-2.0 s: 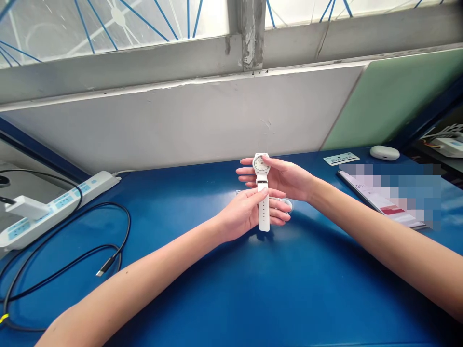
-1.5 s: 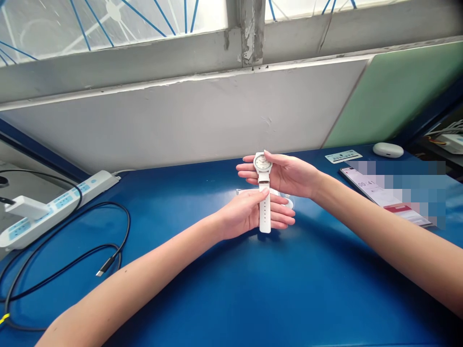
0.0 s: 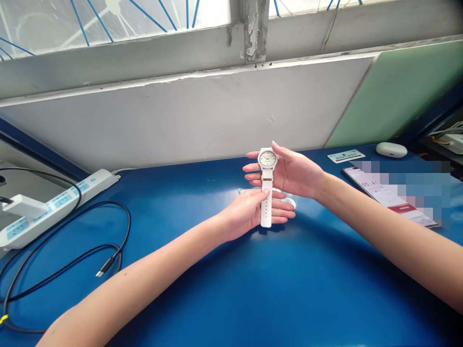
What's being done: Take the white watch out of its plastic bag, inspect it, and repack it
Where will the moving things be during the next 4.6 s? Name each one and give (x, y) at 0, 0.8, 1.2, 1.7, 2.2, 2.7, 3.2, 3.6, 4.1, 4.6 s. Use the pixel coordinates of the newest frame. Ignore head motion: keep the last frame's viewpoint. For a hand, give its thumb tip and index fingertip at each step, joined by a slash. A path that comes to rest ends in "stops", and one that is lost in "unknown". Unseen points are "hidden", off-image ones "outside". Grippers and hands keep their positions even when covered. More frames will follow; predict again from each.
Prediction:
left hand: (273, 188)/(288, 197) (271, 182)/(289, 197) (272, 184)/(289, 198) (266, 185)/(281, 197) (273, 190)/(284, 193) (279, 194)/(292, 202) (280, 198)/(293, 206) (276, 193)/(290, 205) (275, 191)/(290, 196) (277, 195)/(292, 198)
right hand: (270, 145)/(249, 156) (275, 143)/(251, 154) (277, 140)/(251, 154) (270, 148)/(253, 155) (262, 152)/(256, 154) (259, 162)/(249, 162) (260, 166)/(251, 162) (267, 149)/(252, 159) (274, 139)/(251, 159) (276, 136)/(251, 159)

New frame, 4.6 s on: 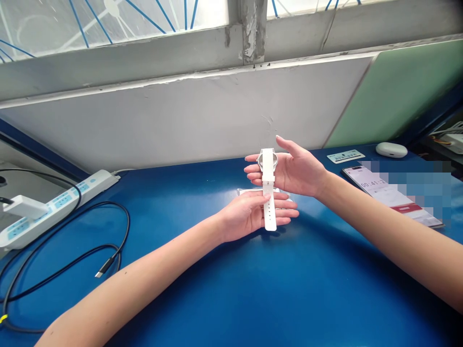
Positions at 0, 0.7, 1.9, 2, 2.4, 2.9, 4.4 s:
white wristwatch: (268, 178) (271, 180) (268, 175) (269, 174) (269, 177) (263, 171) (274, 197)
clear plastic bag: (250, 192) (250, 192) (250, 192) (250, 192) (250, 192) (250, 192) (271, 201)
left hand: (275, 195)/(291, 198) (276, 196)/(291, 199) (284, 190)/(289, 197) (284, 189)/(288, 196) (280, 189)/(286, 197) (264, 176)/(271, 185) (272, 215)/(269, 192)
right hand: (275, 137)/(249, 159) (268, 157)/(252, 160) (270, 141)/(251, 162) (269, 143)/(251, 162) (272, 142)/(255, 160) (264, 156)/(253, 158) (292, 198)/(285, 197)

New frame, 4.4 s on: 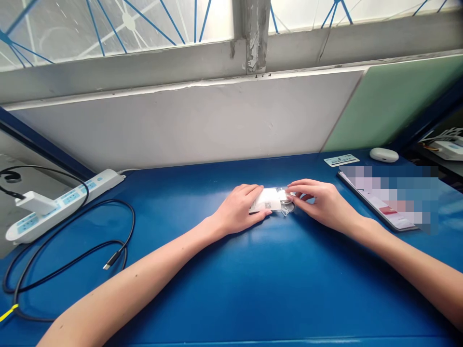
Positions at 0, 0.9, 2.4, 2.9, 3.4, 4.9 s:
right hand: (290, 198)/(284, 197) (300, 202)/(287, 199) (290, 207)/(281, 194) (288, 207)/(280, 199) (285, 212)/(272, 200) (285, 207)/(272, 201)

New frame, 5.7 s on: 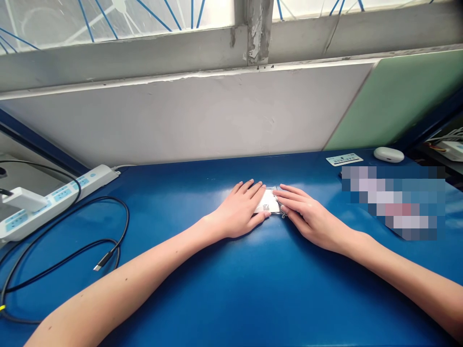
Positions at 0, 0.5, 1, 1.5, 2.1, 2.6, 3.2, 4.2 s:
white wristwatch: hidden hidden hidden hidden hidden (289, 186) (278, 207) (275, 204)
clear plastic bag: (270, 201) (269, 201) (269, 200) (268, 200) (273, 207) (286, 189) (280, 214) (277, 209)
left hand: (271, 215)/(266, 188) (270, 214)/(268, 191) (271, 216)/(268, 188) (270, 217)/(261, 191) (274, 221)/(273, 193) (272, 222)/(262, 173) (277, 245)/(273, 192) (274, 227)/(268, 183)
right hand: (283, 210)/(268, 201) (278, 218)/(269, 211) (279, 215)/(270, 205) (288, 202)/(275, 194) (292, 199)/(281, 198) (307, 177)/(304, 184) (288, 196)/(280, 190) (285, 223)/(275, 189)

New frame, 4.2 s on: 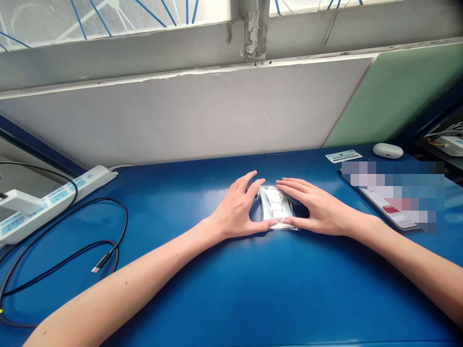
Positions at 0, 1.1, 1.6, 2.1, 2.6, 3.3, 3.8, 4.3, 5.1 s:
white wristwatch: (275, 201) (274, 200) (275, 200) (274, 200) (272, 201) (272, 199) (271, 200) (272, 199) (269, 194)
clear plastic bag: (277, 207) (276, 203) (277, 203) (276, 203) (274, 204) (274, 202) (273, 203) (274, 202) (269, 195)
left hand: (274, 224)/(267, 181) (273, 225)/(267, 184) (274, 226)/(265, 186) (275, 227)/(266, 184) (271, 226)/(265, 185) (268, 221)/(262, 184) (269, 221)/(262, 183) (267, 219)/(262, 182) (255, 199)/(258, 184)
right hand: (285, 221)/(275, 187) (286, 219)/(276, 182) (288, 220)/(277, 182) stops

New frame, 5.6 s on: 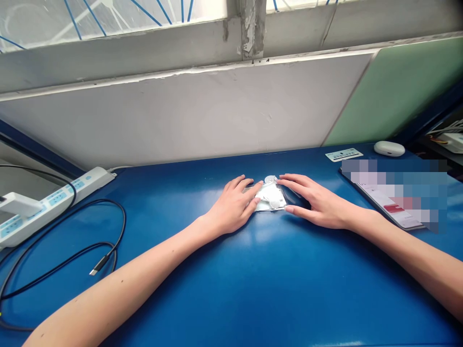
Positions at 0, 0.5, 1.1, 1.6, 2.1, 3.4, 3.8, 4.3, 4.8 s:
left hand: (258, 200)/(263, 185) (263, 204)/(260, 186) (262, 220)/(257, 186) (260, 220)/(256, 187) (260, 220)/(254, 188) (260, 225)/(255, 193) (258, 224)/(255, 194) (255, 214)/(258, 197) (254, 207)/(259, 174)
right hand: (287, 211)/(276, 183) (288, 213)/(278, 183) (289, 213)/(279, 183) (291, 213)/(281, 181) (292, 216)/(281, 181) (292, 218)/(279, 182) (294, 219)/(279, 182) (292, 210)/(277, 193) (291, 193)/(284, 183)

